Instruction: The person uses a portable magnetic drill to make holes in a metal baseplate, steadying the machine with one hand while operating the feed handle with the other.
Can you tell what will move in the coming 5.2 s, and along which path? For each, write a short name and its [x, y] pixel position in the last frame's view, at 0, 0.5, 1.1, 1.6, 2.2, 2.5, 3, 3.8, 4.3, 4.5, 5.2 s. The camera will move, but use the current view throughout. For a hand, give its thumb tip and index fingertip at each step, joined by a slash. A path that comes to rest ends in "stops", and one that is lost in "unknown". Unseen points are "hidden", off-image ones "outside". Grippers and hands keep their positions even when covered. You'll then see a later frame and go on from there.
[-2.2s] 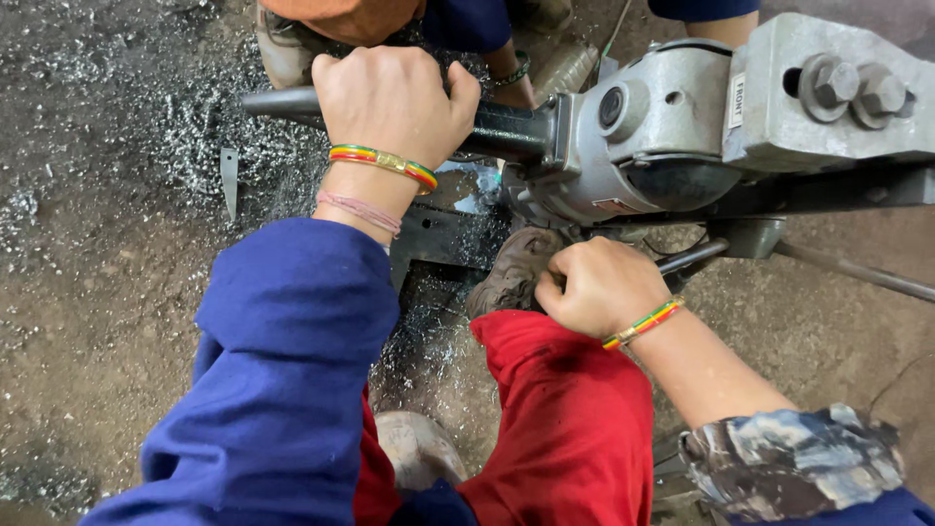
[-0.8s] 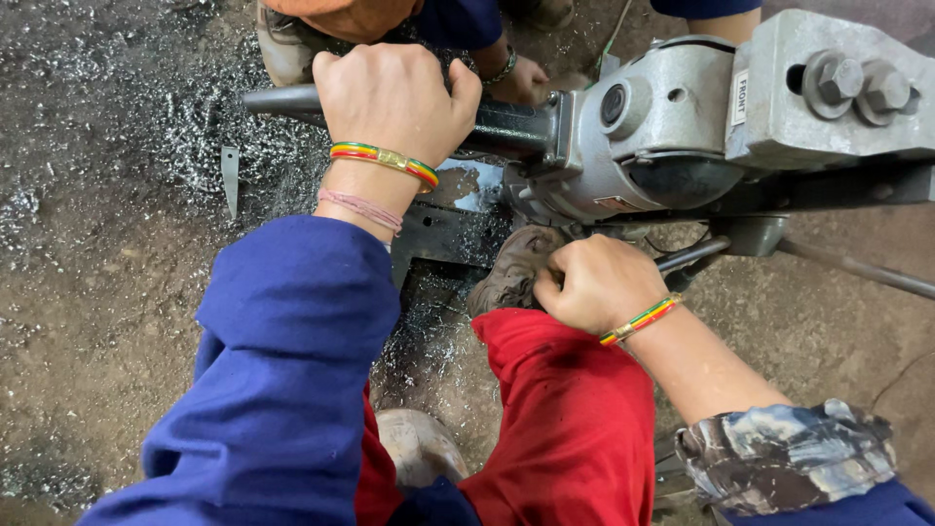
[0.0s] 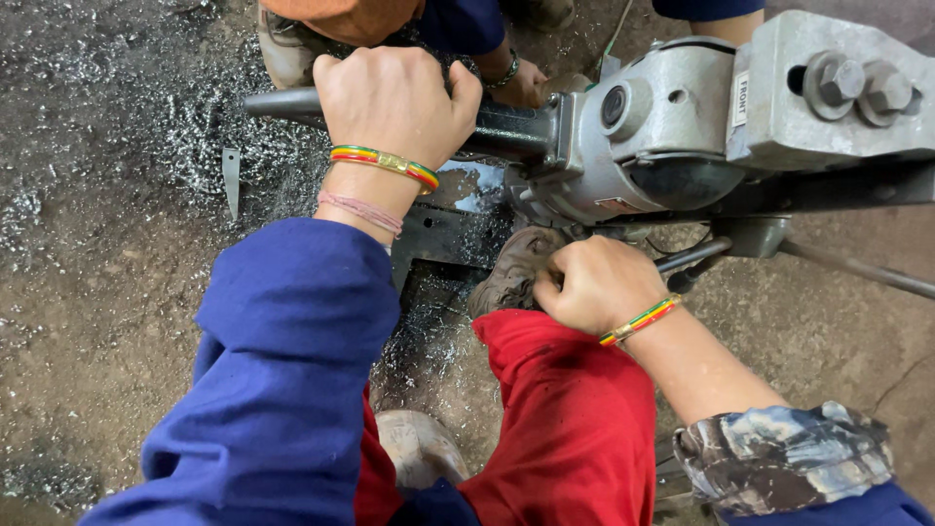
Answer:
right hand: [541, 280]/[567, 289] [540, 280]/[564, 288] [540, 278]/[566, 287] [540, 277]/[565, 286] [539, 276]/[566, 284] [539, 274]/[568, 283] [541, 275]/[568, 281] [541, 275]/[559, 282] [540, 272]/[559, 281] [543, 274]/[559, 284] [518, 300]/[544, 287]

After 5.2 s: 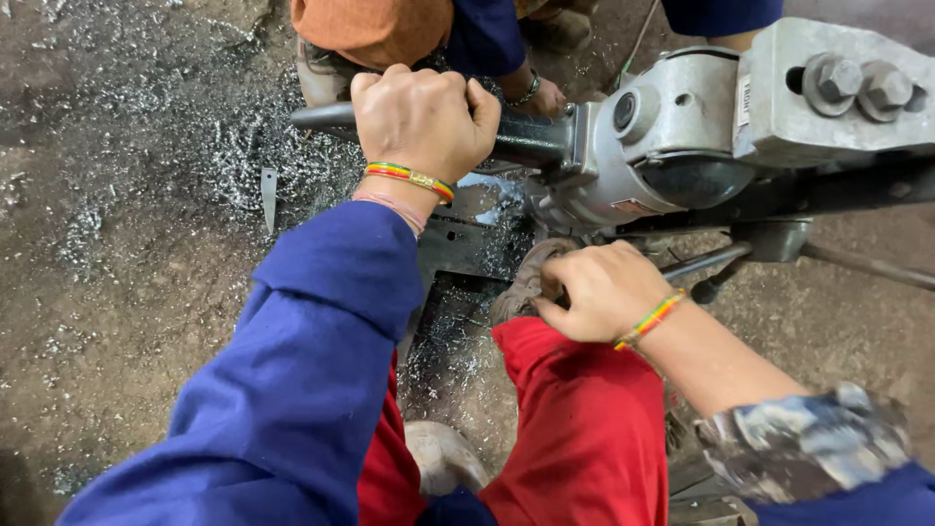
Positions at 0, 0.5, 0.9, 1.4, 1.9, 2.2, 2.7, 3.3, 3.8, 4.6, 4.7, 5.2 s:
right hand: [537, 309]/[562, 297] [541, 291]/[564, 294] [540, 287]/[557, 295] [548, 272]/[568, 285] [540, 287]/[563, 293] [538, 287]/[564, 294] [536, 288]/[568, 296] [552, 301]/[581, 300] [550, 294]/[570, 299] [556, 293]/[582, 303] stops

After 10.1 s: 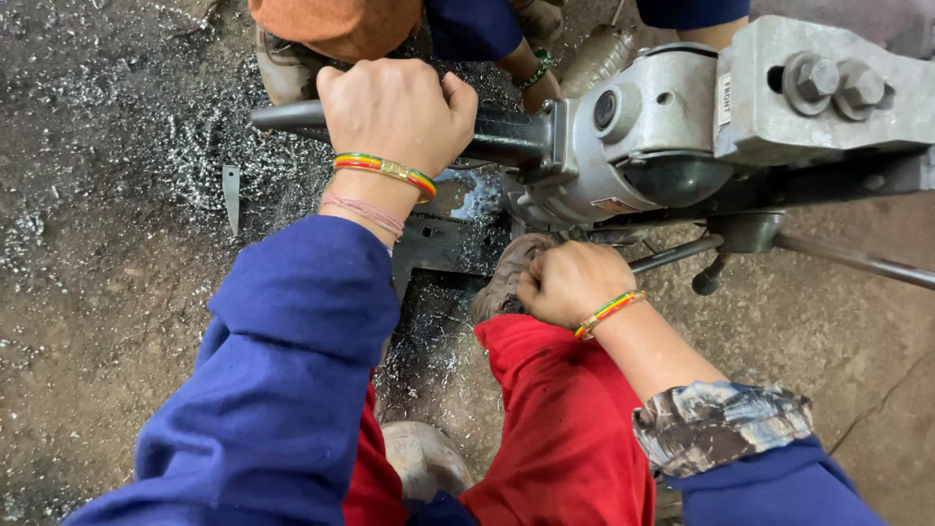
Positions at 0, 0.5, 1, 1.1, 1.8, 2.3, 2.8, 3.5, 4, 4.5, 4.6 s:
drill's spoked metal feed handle: [742, 232] [747, 232] [743, 227] [745, 226] [755, 230] [760, 235] [743, 231] [729, 223] [740, 207] [723, 225] [705, 229]
left hand: [448, 72]/[416, 98] [450, 71]/[418, 97] [449, 65]/[418, 91] [450, 63]/[419, 89] [497, 65]/[420, 80] [494, 76]/[417, 90] [468, 88]/[395, 94] [453, 71]/[375, 71] [435, 30]/[354, 34] [447, 44]/[368, 46] [444, 53]/[366, 54]
right hand: [523, 280]/[547, 291] [526, 281]/[550, 293] [527, 279]/[550, 287] [527, 279]/[553, 288] [522, 286]/[539, 289] [521, 281]/[532, 285] [518, 281]/[529, 284] [512, 259]/[522, 266] [501, 250]/[508, 257] [489, 255]/[500, 263] [492, 251]/[502, 260]

